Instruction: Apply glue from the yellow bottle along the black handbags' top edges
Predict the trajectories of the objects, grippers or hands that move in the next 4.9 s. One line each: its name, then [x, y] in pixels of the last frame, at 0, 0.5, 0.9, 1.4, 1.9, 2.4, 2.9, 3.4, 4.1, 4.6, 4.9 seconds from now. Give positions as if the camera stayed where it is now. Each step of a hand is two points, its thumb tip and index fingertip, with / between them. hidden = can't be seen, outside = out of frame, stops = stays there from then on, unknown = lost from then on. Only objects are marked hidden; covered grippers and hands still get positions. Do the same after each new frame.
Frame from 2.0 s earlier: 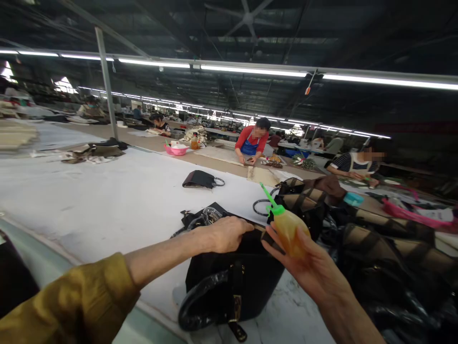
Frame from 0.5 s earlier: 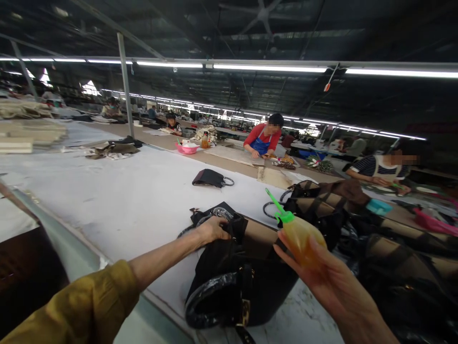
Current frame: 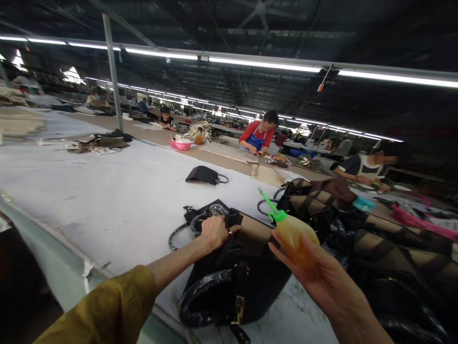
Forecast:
black handbag with tan side panels: [235, 268] [238, 267] [237, 277] [202, 311] [197, 317] [198, 318] [195, 315] [196, 319] [196, 319] [198, 313] [200, 315]
yellow glue bottle with green nozzle: [295, 239] [300, 240] [349, 279] [358, 341] [333, 312] [327, 306] [317, 325] [326, 324] outside outside outside
left hand: [239, 227]/[225, 226] [235, 230]/[235, 229] [247, 218]/[253, 222] [241, 256]/[244, 262] [238, 262]/[243, 267] [235, 260]/[240, 265] [234, 259]/[239, 265] [237, 257]/[241, 261] [238, 258]/[242, 257] [240, 256]/[244, 254] [243, 257]/[244, 258]
right hand: [304, 231]/[291, 222] [311, 233]/[297, 225] [366, 278]/[341, 261] outside/[354, 313] [347, 331]/[331, 291] [345, 322]/[323, 284] [340, 341]/[309, 303] [347, 336]/[323, 304] outside/[325, 328] outside outside/[329, 341]

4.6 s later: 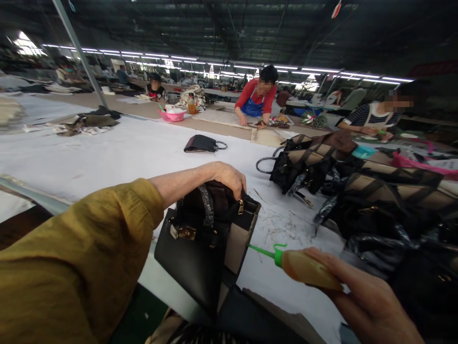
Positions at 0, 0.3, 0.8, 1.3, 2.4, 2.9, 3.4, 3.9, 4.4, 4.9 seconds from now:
black handbag with tan side panels: [205, 244] [207, 244] [215, 219] [213, 214] [208, 222] [206, 231] [205, 237] [206, 237] [207, 245] [206, 250]
yellow glue bottle with green nozzle: [306, 268] [307, 259] [296, 260] [282, 240] [269, 239] [269, 248] [270, 244] [270, 242] [273, 254] [277, 260]
left hand: [237, 202]/[242, 201] [240, 202]/[241, 204] [243, 188]/[244, 188] [239, 191]/[240, 193] [234, 201]/[234, 202] [232, 208]/[236, 207] [227, 213]/[233, 208] [224, 211]/[233, 208] [218, 220]/[234, 212] [219, 226]/[234, 216]
right hand: [322, 277]/[306, 252] [325, 273]/[309, 248] [311, 268]/[296, 247] [296, 246]/[282, 229] [279, 243]/[269, 231] [279, 253]/[267, 241] [276, 248]/[269, 235] [276, 247]/[269, 235] [277, 260]/[269, 251] [279, 265]/[271, 256]

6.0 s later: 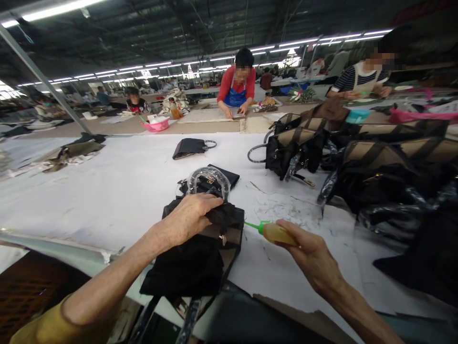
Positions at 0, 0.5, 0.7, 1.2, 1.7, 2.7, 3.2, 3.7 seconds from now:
black handbag with tan side panels: [197, 248] [196, 256] [196, 262] stops
yellow glue bottle with green nozzle: [277, 234] [277, 258] [279, 260] [282, 282] [287, 303] [290, 306] [291, 307] [296, 328]
left hand: [214, 215]/[224, 212] [208, 222]/[223, 216] [207, 231]/[223, 221] [209, 234]/[225, 220] [207, 229]/[224, 219] [207, 231]/[226, 220] [206, 231]/[225, 221] [206, 230]/[223, 223]
right hand: [281, 239]/[274, 225] [277, 262]/[270, 254] [278, 263]/[271, 255] [282, 287]/[278, 286] [289, 312]/[285, 316] unknown

